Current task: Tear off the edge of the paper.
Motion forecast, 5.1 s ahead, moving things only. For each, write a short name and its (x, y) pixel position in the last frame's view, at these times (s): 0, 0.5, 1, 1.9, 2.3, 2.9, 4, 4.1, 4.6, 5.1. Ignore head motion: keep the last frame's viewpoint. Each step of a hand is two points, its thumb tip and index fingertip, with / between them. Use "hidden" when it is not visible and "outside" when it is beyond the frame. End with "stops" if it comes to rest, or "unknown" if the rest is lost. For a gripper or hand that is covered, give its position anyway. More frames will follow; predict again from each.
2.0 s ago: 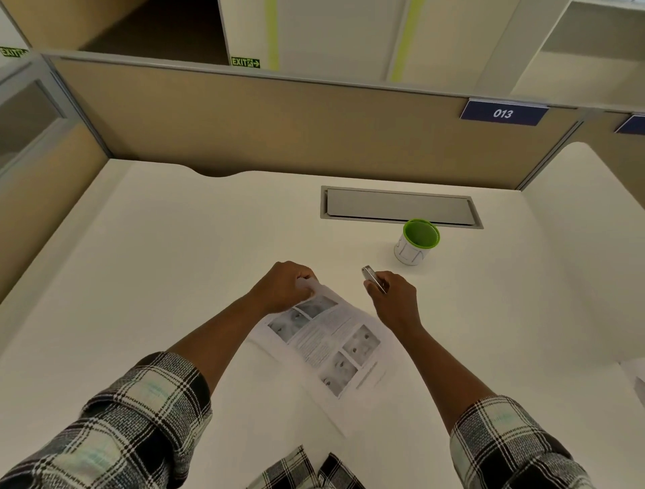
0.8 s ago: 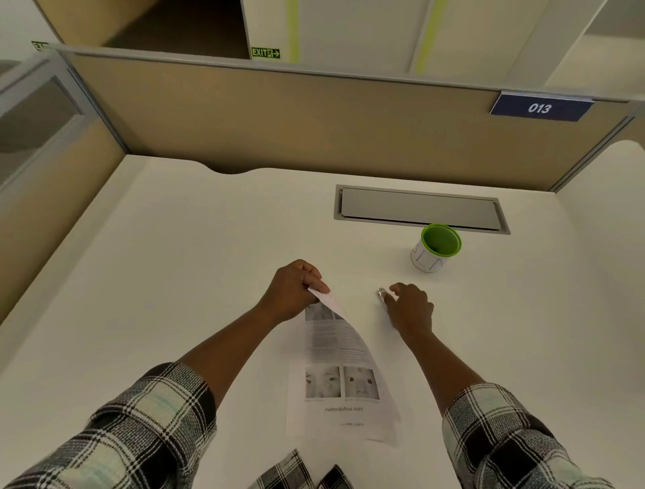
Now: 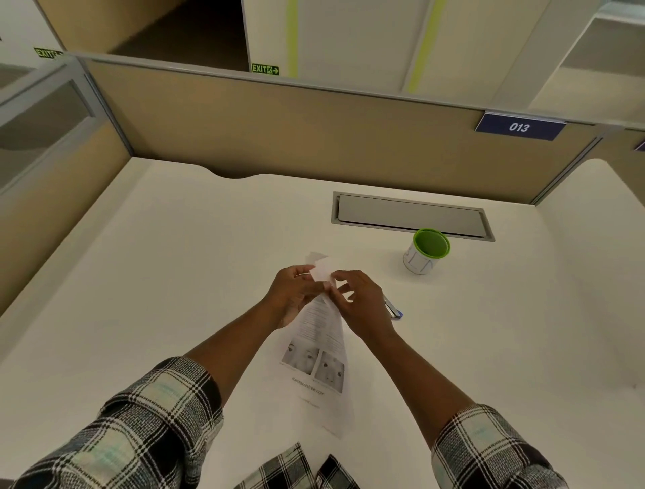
printed paper sheets: (319, 341) (312, 344) (304, 343) (294, 340) (293, 342) (283, 344) (284, 348) (292, 347) (305, 351) (341, 350)
left hand: (328, 287)/(322, 271) (327, 281)/(327, 283) (329, 283)/(328, 287) (319, 279)/(325, 284) (314, 284)/(314, 288) (317, 288)/(318, 294) (318, 290)/(317, 299) (316, 289)/(315, 298) (323, 296)/(319, 292) (332, 293)/(329, 256)
right hand: (326, 288)/(331, 276) (338, 288)/(335, 285) (337, 294)/(331, 290) (330, 297)/(326, 284) (330, 289)/(325, 284) (331, 300)/(333, 299) (327, 301)/(330, 299) (327, 301)/(330, 299) (314, 313)/(327, 293) (347, 292)/(343, 288)

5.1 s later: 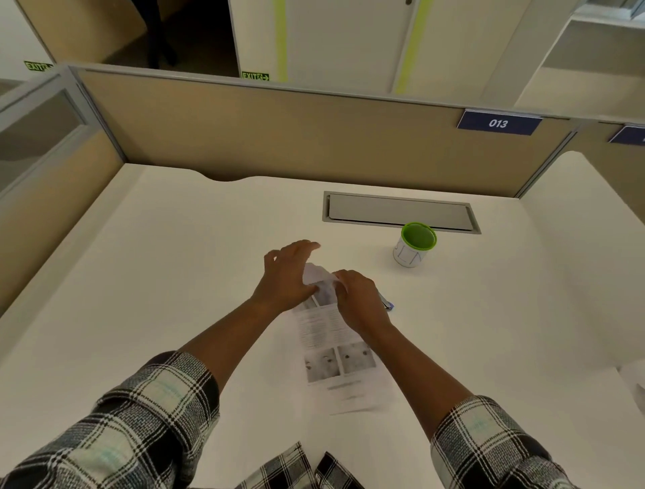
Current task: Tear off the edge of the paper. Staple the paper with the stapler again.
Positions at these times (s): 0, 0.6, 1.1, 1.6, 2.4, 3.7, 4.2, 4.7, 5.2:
printed paper sheets: (333, 338) (322, 324) (319, 329) (322, 329) (327, 336) (334, 339) stops
small silver and blue stapler: (386, 302) (376, 292) (370, 286) (368, 278) (349, 296) (339, 302) (339, 300) (334, 304) (345, 301)
left hand: (322, 284)/(318, 248) (312, 263)/(311, 272) (304, 271)/(300, 275) (302, 272)/(296, 283) (317, 279)/(311, 285) (323, 285)/(319, 283) stops
right hand: (337, 282)/(334, 279) (353, 287)/(353, 276) (368, 295)/(379, 290) (370, 288)/(371, 284) (338, 305)/(350, 295) (338, 304)/(336, 297) (340, 303)/(334, 292) (337, 307)/(333, 296) (343, 305)/(344, 295)

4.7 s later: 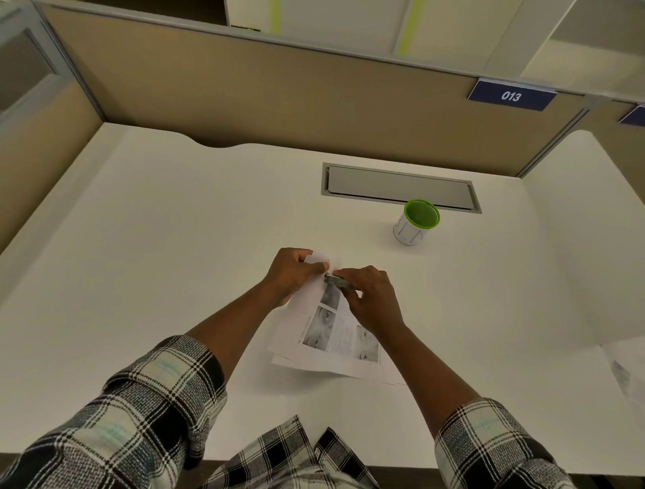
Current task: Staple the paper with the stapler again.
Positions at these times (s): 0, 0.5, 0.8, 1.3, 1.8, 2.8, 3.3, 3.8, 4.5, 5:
small silver and blue stapler: (342, 282) (353, 280) (351, 280) (350, 280) (346, 280) (354, 280) (351, 278) (345, 279) (349, 279) (350, 281)
left hand: (328, 263)/(319, 259) (328, 261)/(318, 256) (328, 261)/(319, 256) (328, 263)/(320, 260) (327, 267)/(319, 263) (332, 265)/(320, 259) (332, 267)/(324, 259) (327, 268)/(325, 260) (331, 266)/(332, 259) (327, 269)/(326, 260)
right hand: (340, 285)/(336, 274) (347, 283)/(347, 273) (344, 282)/(345, 271) (344, 282)/(342, 272) (345, 285)/(341, 272) (352, 287)/(350, 275) (346, 284)/(345, 273) stops

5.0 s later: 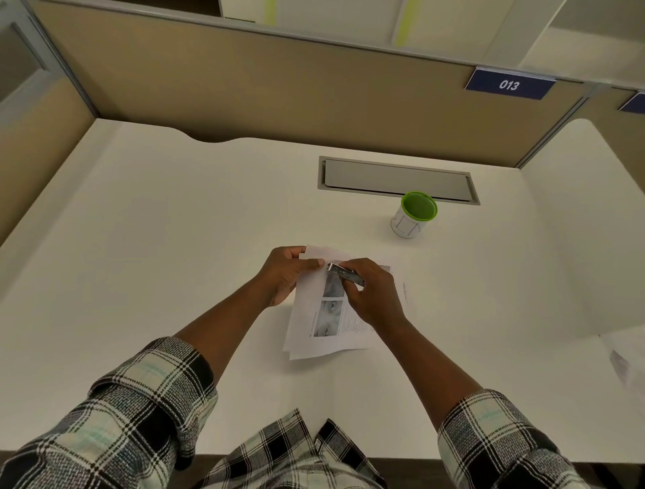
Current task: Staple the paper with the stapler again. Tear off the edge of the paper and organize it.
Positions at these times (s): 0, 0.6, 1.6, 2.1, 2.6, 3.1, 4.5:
printed paper sheets: (343, 309) (345, 312) (340, 321) (338, 321) (336, 322) (335, 310) (330, 315)
small silver and blue stapler: (347, 274) (345, 272) (339, 271) (337, 270) (351, 266) (380, 259) (393, 275)
left hand: (323, 263)/(322, 254) (323, 262)/(321, 255) (323, 263)/(321, 258) (324, 265)/(322, 260) (322, 266)/(319, 260) (318, 263)/(318, 256) (306, 252)/(308, 234)
right hand: (343, 278)/(339, 267) (342, 274)/(338, 262) (344, 275)/(336, 263) (345, 273)/(336, 263) (348, 271)/(347, 256) (381, 269)/(378, 264) (339, 258)/(334, 257)

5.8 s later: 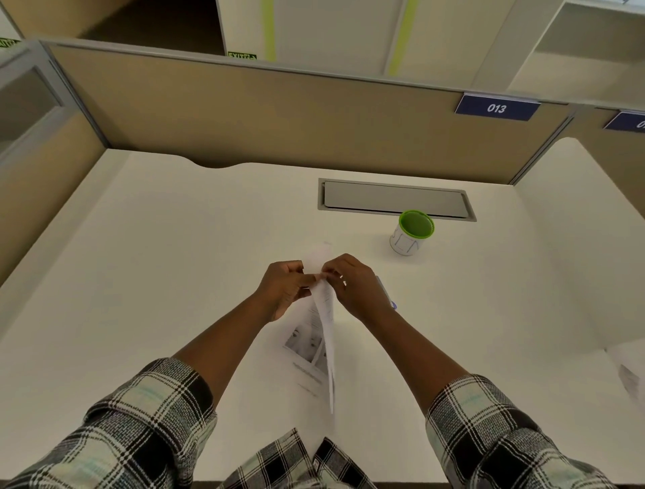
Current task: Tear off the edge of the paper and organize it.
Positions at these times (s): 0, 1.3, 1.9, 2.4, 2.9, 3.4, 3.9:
printed paper sheets: (314, 331) (288, 333) (290, 329) (283, 333) stops
left hand: (320, 279)/(319, 274) (316, 274)/(309, 284) (313, 270)/(311, 278) (320, 279)/(319, 282) (315, 279)/(313, 284) (317, 279)/(317, 278) (323, 294)/(321, 283)
right hand: (329, 274)/(325, 272) (339, 284)/(340, 288) (328, 277)/(328, 277) (327, 283)/(329, 287) (333, 290)/(333, 289) (330, 288)/(331, 286) (326, 289)/(332, 288)

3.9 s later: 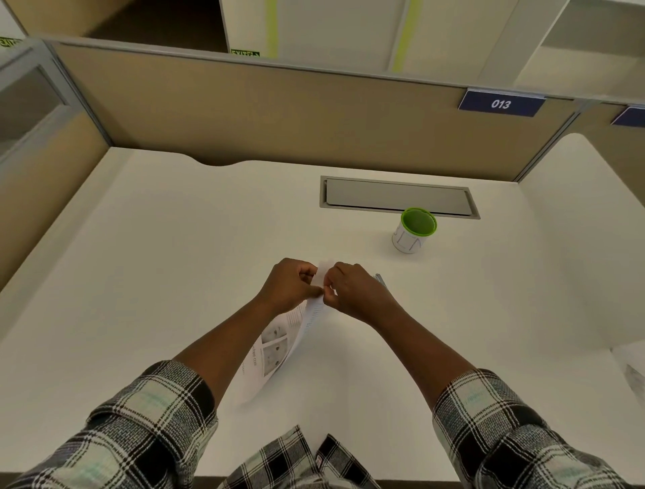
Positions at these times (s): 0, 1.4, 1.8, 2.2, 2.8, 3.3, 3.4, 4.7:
printed paper sheets: (283, 333) (299, 305) (288, 320) (285, 324) (287, 328) (296, 303) (293, 300) (310, 305)
left hand: (324, 291)/(322, 281) (317, 275)/(318, 272) (320, 275)/(318, 277) (319, 274)/(321, 271) (323, 287)/(322, 270) (314, 268)/(315, 262) (311, 265)/(311, 261) (289, 264)/(286, 270)
right hand: (327, 287)/(333, 286) (325, 282)/(328, 283) (330, 284)/(329, 282) (338, 284)/(328, 280) (328, 275)/(321, 276) (343, 262)/(340, 262) (347, 259)/(344, 258) (357, 263)/(351, 261)

